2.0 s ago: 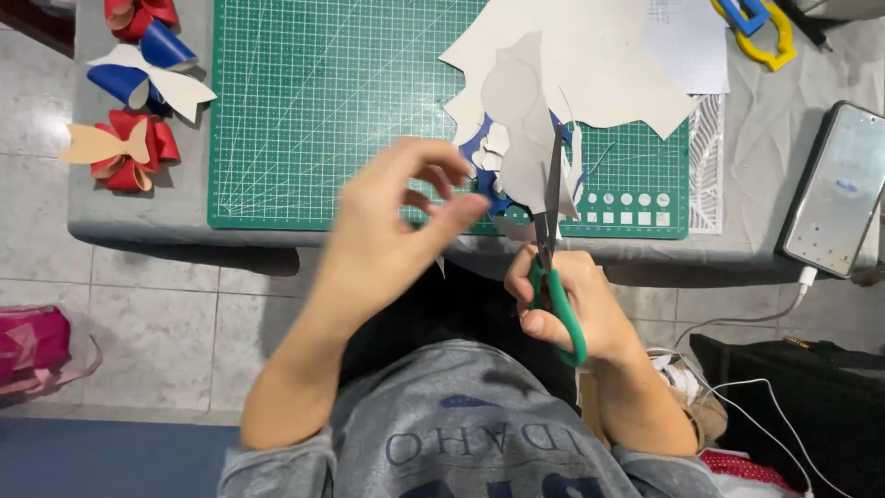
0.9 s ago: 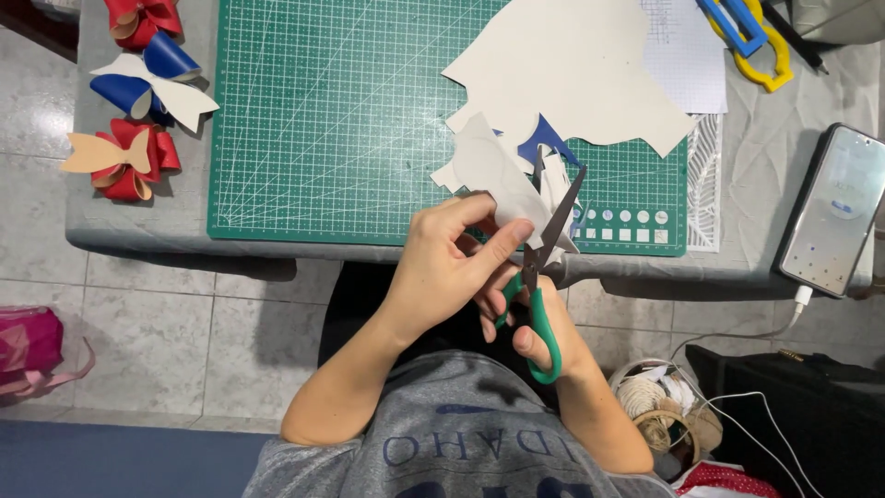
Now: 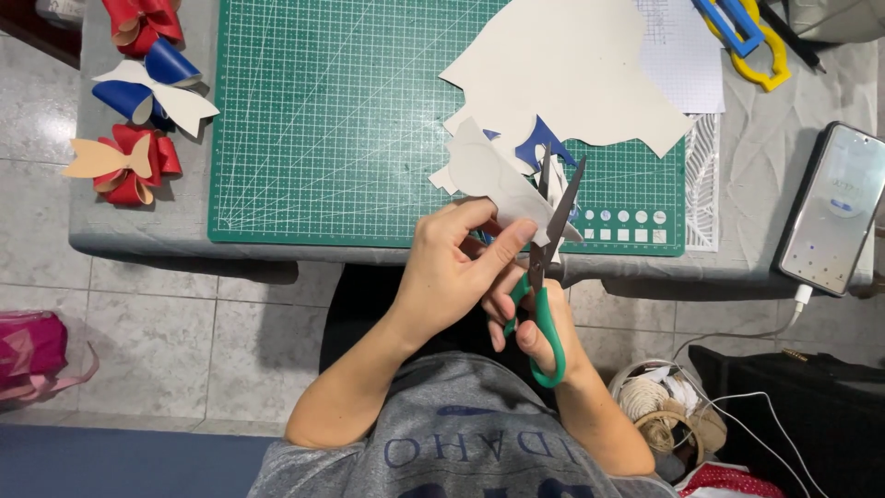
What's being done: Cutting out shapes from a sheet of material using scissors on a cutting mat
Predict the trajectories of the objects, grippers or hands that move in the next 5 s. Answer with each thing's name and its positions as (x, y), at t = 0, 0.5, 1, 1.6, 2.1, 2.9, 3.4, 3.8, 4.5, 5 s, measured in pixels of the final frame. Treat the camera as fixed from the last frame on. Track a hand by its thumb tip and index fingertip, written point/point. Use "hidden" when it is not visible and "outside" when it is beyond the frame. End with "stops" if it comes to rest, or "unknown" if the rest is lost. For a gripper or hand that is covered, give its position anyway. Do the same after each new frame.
green-handled scissors: (538, 266) (545, 268) (547, 269) (549, 269) (552, 265) (553, 268) (556, 269) (558, 267) (560, 269) (565, 269)
white-and-blue bow-shaped piece: (501, 185) (504, 184) (510, 185) (523, 182) (529, 182) (532, 185) (547, 190) (547, 194) (558, 204) (556, 209)
left hand: (531, 229)/(505, 247) (527, 224)/(499, 247) (528, 233)/(500, 250) (529, 223)/(518, 235) (529, 226)/(519, 233) (526, 222)/(514, 233) (535, 228)/(532, 235) (528, 225)/(528, 232) (539, 228)/(545, 235) (537, 232)/(543, 238)
right hand: (522, 331)/(501, 320) (523, 338)/(520, 330) (536, 343)/(516, 325) (526, 343)/(523, 332) (533, 347)/(515, 318) (533, 347)/(535, 334) (536, 353)/(522, 323) (540, 349)/(545, 335) (547, 352)/(542, 328) (549, 347)/(568, 329)

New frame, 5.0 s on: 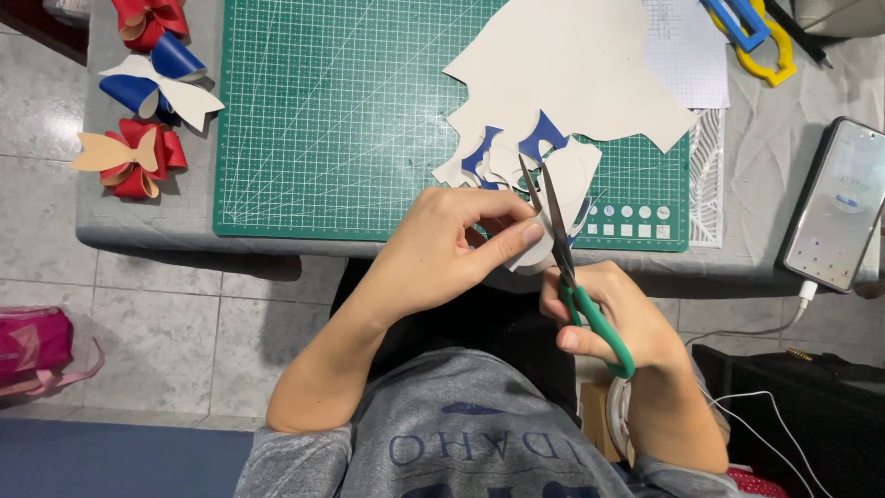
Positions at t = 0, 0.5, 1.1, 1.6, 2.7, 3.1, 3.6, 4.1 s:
white-and-blue bow-shaped piece: (556, 205) (558, 207) (561, 207) (557, 210) (540, 216) (541, 216) (548, 230) (552, 229)
left hand: (537, 227)/(543, 234) (537, 231)/(540, 240) (540, 218)/(538, 217) (541, 221)/(537, 216) (534, 232)/(529, 229) (538, 233)/(534, 225) (547, 215)/(543, 213) (544, 226)/(529, 230)
right hand: (549, 343)/(569, 325) (550, 342)/(580, 325) (524, 339)/(541, 323) (521, 347)/(529, 331) (512, 333)/(533, 321) (512, 332)/(535, 322) (513, 339)/(516, 316) (520, 331)/(507, 310)

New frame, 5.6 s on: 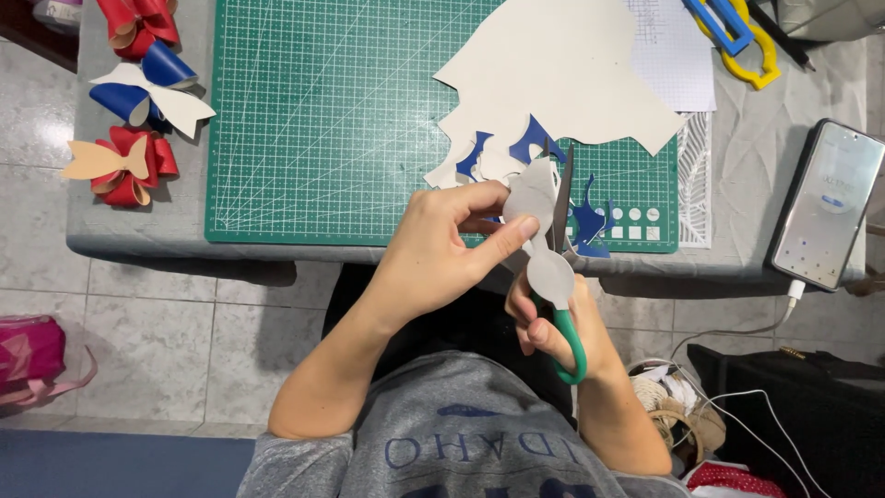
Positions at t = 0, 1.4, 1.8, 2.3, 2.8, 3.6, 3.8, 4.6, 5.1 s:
white-and-blue bow-shaped piece: (538, 235) (533, 228) (534, 233) (530, 236) (534, 240) (532, 247) (533, 246) (535, 255) (533, 254)
left hand: (534, 222)/(513, 230) (532, 217)/(537, 222) (532, 222)/(538, 229) (530, 225)/(535, 233) (535, 223)/(545, 230) stops
right hand: (525, 334)/(526, 322) (524, 339)/(533, 329) (530, 345)/(518, 318) (536, 345)/(546, 332) (542, 352)/(547, 332) (543, 345)/(566, 332) (542, 343)/(569, 333) (515, 334)/(508, 323) (514, 320)/(517, 319)

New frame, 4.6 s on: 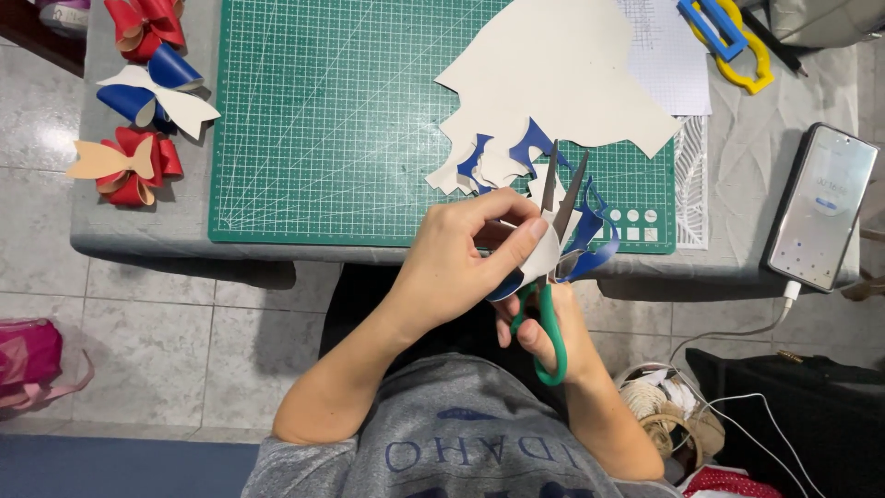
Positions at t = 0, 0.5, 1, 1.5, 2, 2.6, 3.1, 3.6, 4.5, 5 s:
green-handled scissors: (548, 263) (546, 263) (556, 265) (561, 264) (562, 258) (576, 191) (609, 188) (673, 205) (641, 267) (639, 217)
white-and-blue bow-shaped piece: (535, 255) (533, 253) (499, 249) (508, 247) (505, 247) (408, 52) hidden hidden hidden hidden
jagged white scrap with curly strip: (543, 191) (543, 191) (543, 191) (543, 191) (543, 191) (543, 191) (543, 191) (543, 191) (557, 190) (546, 159)
left hand: (538, 224)/(544, 229) (536, 223)/(542, 228) (521, 211)/(518, 214) (531, 217)/(528, 219) (529, 221)/(527, 220) (418, 9)/(424, 20) unknown
right hand: (516, 333)/(508, 323) (514, 320)/(517, 319) (540, 341)/(555, 324) (549, 340)/(572, 325) (549, 330)/(575, 321) (535, 228)/(564, 242) (555, 219)/(570, 232) (624, 223)/(615, 243) (586, 287)/(596, 305) (550, 227)/(579, 245)

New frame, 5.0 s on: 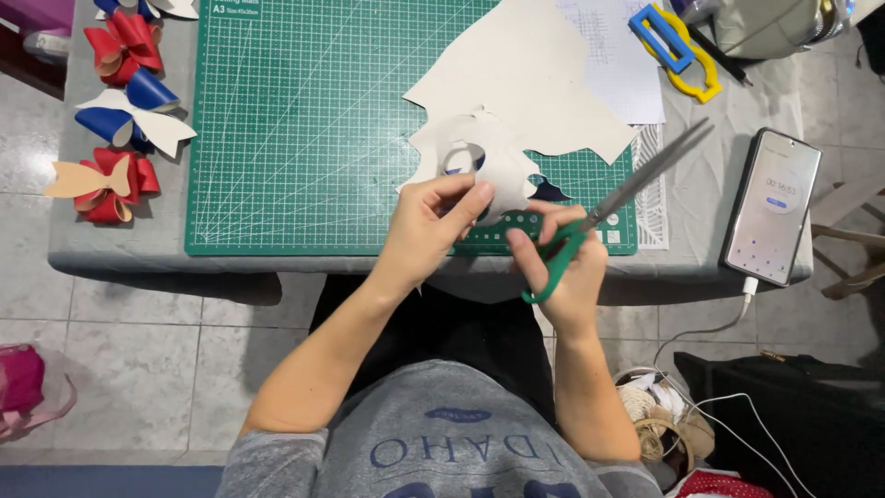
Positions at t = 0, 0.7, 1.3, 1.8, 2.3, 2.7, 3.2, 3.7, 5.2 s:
green-handled scissors: (592, 221) (571, 173) (486, 304) (500, 267) (504, 263) (516, 252) (510, 295) (506, 279) (510, 281)
jagged white scrap with curly strip: (495, 169) (455, 155) (453, 168) (458, 187) (461, 189) (460, 175) (470, 171) (483, 174) (487, 175)
left hand: (489, 190)/(499, 187) (503, 184)/(474, 192) (498, 183)/(483, 217) (508, 200)/(488, 240) (510, 199)/(487, 239) (502, 183)/(490, 209) (486, 195)/(466, 214) (492, 219)/(472, 236) (493, 224)/(478, 236)
right hand: (511, 233)/(539, 249) (515, 210)/(543, 212) (467, 351)/(465, 340) (463, 310)/(466, 307) (465, 302)/(471, 308) (482, 284)/(485, 293) (491, 359)/(491, 334) (479, 346)/(485, 322) (475, 341)/(489, 328)

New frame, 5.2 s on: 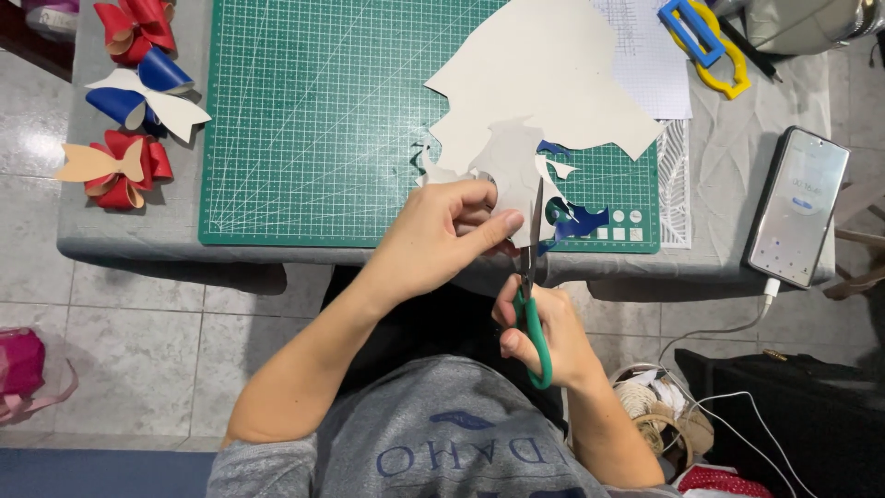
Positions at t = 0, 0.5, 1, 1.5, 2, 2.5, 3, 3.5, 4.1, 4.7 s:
green-handled scissors: (530, 278) (536, 275) (537, 275) (537, 276) (542, 273) (545, 277) (545, 277) (549, 280) stops
jagged white scrap with curly strip: (509, 169) (506, 197) (507, 198) (504, 184) (504, 180) (504, 178) (509, 178) (518, 180) (524, 178) (541, 185)
left hand: (517, 221)/(500, 232) (526, 234)/(517, 257) (527, 235)/(517, 261) (523, 227)/(508, 230) (534, 230)/(508, 236) (532, 230)/(507, 226) (523, 233)/(494, 216) (535, 237)/(492, 200) (534, 240)/(494, 190) (538, 243)/(516, 175)
right hand: (494, 339)/(506, 326) (517, 334)/(492, 318) (520, 332)/(494, 318) (510, 335)/(500, 325) (522, 332)/(501, 315) (526, 340)/(514, 327) (523, 344)/(514, 326) (538, 351)/(521, 331) (538, 354)/(531, 343) (538, 358)/(522, 330)

